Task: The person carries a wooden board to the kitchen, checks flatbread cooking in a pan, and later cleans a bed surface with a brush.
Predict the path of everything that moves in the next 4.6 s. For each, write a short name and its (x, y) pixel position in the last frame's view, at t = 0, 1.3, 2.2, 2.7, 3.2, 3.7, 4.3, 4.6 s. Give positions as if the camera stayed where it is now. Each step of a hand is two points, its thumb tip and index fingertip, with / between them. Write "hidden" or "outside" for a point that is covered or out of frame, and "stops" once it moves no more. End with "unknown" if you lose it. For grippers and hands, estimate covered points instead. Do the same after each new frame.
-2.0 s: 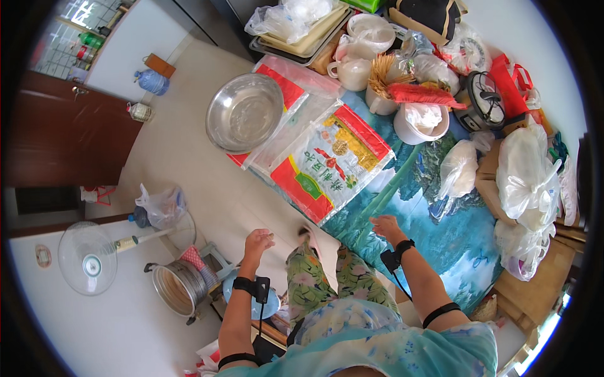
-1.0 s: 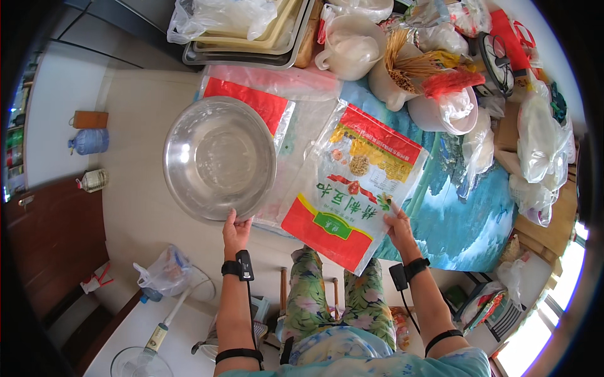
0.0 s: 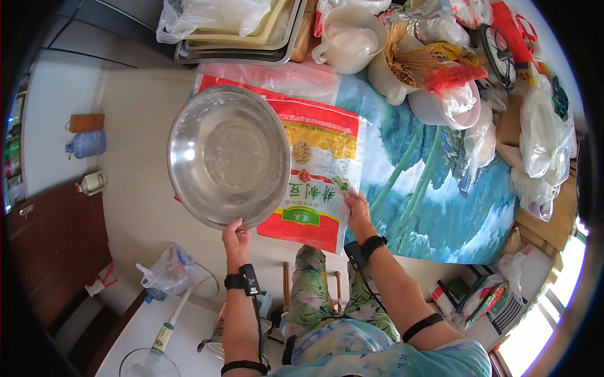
red and yellow printed sack: (307, 175) (304, 155) stops
red hand brush: (454, 76) (454, 76) (454, 76) (454, 76) (454, 76) (459, 73) (559, 221) (486, 260)
left hand: (238, 219)/(233, 217) (337, 346)/(341, 344) (345, 339)/(344, 337) (338, 282)/(333, 280) (421, 121)/(392, 89) (425, 75)/(423, 76) (556, 220)/(553, 227) (520, 273)/(520, 277)
right hand: (344, 198)/(342, 188) (413, 194)/(420, 193) (411, 240)/(417, 234) (443, 232)/(444, 234) (443, 276)/(440, 278) (434, 284)/(429, 285) (455, 235)/(470, 206) (440, 259)/(452, 241)

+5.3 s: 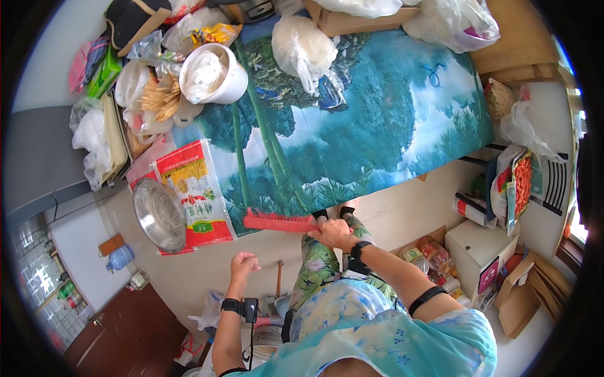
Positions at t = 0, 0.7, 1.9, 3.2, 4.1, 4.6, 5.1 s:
red hand brush: (283, 222) (356, 147) (409, 116) (403, 97) stops
small white plastic bag of flour: (303, 49) (303, 49) (303, 49) (307, 43) (351, 95) (352, 92) (350, 82)
left hand: (254, 258)/(253, 257) (272, 202)/(270, 198) (295, 90)/(293, 90) (309, 83)/(312, 88) (337, 124)/(332, 117) (317, 116)/(315, 120) (315, 110)/(316, 112)
right hand: (311, 233)/(323, 230) (389, 175)/(394, 185) (407, 167)/(412, 166) (377, 137)/(375, 145) (378, 152)/(379, 161) (387, 143)/(387, 149) (386, 124)/(390, 126)

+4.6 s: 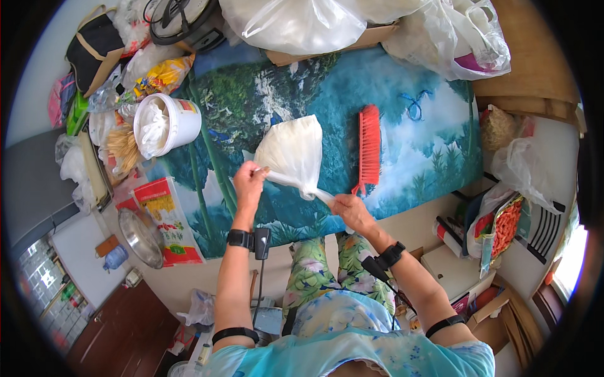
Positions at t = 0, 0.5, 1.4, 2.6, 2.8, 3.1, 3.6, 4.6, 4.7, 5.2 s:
small white plastic bag of flour: (293, 153) (284, 150) (148, 201) (142, 128) (147, 120) (146, 121) (137, 126) stops
left hand: (264, 168)/(259, 174) (248, 178)/(249, 181) (188, 200)/(179, 177) (146, 158)/(137, 147) (143, 130)/(131, 115) (139, 129)/(140, 126) (133, 143)/(136, 140) (142, 158)/(143, 161) (143, 159)/(141, 159) (135, 144)/(141, 141)
right hand: (332, 204)/(334, 208) (333, 185)/(339, 186) (116, 188)/(132, 195) (152, 140)/(155, 132) (153, 140)/(145, 136) (160, 134)/(145, 128) (138, 118)/(139, 124) (137, 153)/(137, 149) (137, 155)/(138, 149) (136, 150)/(129, 146)

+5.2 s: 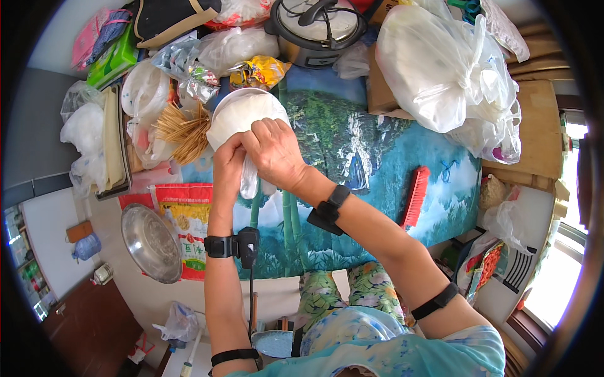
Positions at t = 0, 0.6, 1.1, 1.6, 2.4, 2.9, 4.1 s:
red hand brush: (415, 197) (415, 197) (415, 197) (415, 197) (329, 220) (396, 180) (397, 178)
small white plastic bag of flour: (243, 119) (247, 122) (248, 131) stops
left hand: (244, 141)/(252, 140) (236, 150)/(241, 147) (225, 157)/(225, 146) (281, 284)/(281, 281) (297, 284)/(297, 282) (313, 281)/(314, 279) (299, 292)/(301, 288)
right hand: (253, 150)/(252, 142) (252, 156)/(247, 144) (294, 171)/(296, 159) (386, 243)/(392, 250) (341, 241)/(342, 236) (417, 205)/(423, 200) (407, 218)/(413, 216)

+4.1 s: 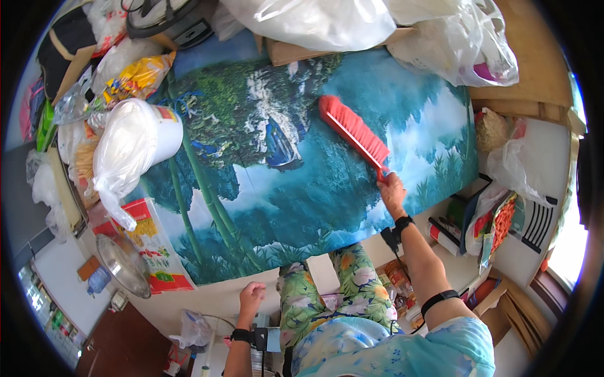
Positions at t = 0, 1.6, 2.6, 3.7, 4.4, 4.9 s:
red hand brush: (356, 135) (475, 186) (239, 165) (191, 274) (218, 315) (162, 224)
left hand: (262, 291)/(263, 287) (287, 288)/(287, 285) (275, 332)/(275, 329) (284, 329)/(284, 327) (265, 341)/(268, 340) (248, 342)/(249, 341)
right hand: (379, 183)/(387, 180) (460, 197)/(450, 203) (273, 214)/(279, 208) (220, 285)/(223, 273) (230, 317)/(236, 307) (190, 247)/(198, 236)

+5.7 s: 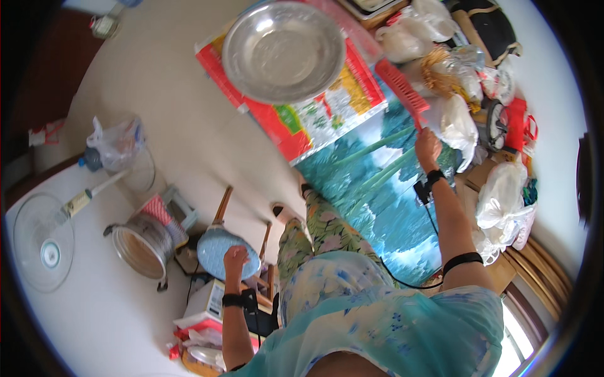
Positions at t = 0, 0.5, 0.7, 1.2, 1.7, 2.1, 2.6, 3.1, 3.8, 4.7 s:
red hand brush: (403, 90) (399, 99) (399, 94) (386, 91) hidden hidden hidden hidden hidden hidden
left hand: (244, 251)/(245, 248) (237, 233)/(238, 231) (224, 223)/(225, 222) (172, 180)/(174, 179) (132, 130)/(134, 131) (106, 118)/(108, 117) (74, 122)/(76, 122) (47, 138)/(48, 142) (43, 187)/(44, 187) (57, 234)/(59, 233)
right hand: (418, 134)/(423, 136) (412, 139)/(418, 141) (410, 138)/(415, 139) (355, 133)/(357, 129) (329, 79)/(331, 78) outside (102, 29)/(104, 25) (90, 47)/(91, 42) (38, 141)/(38, 137) (47, 215)/(47, 214)

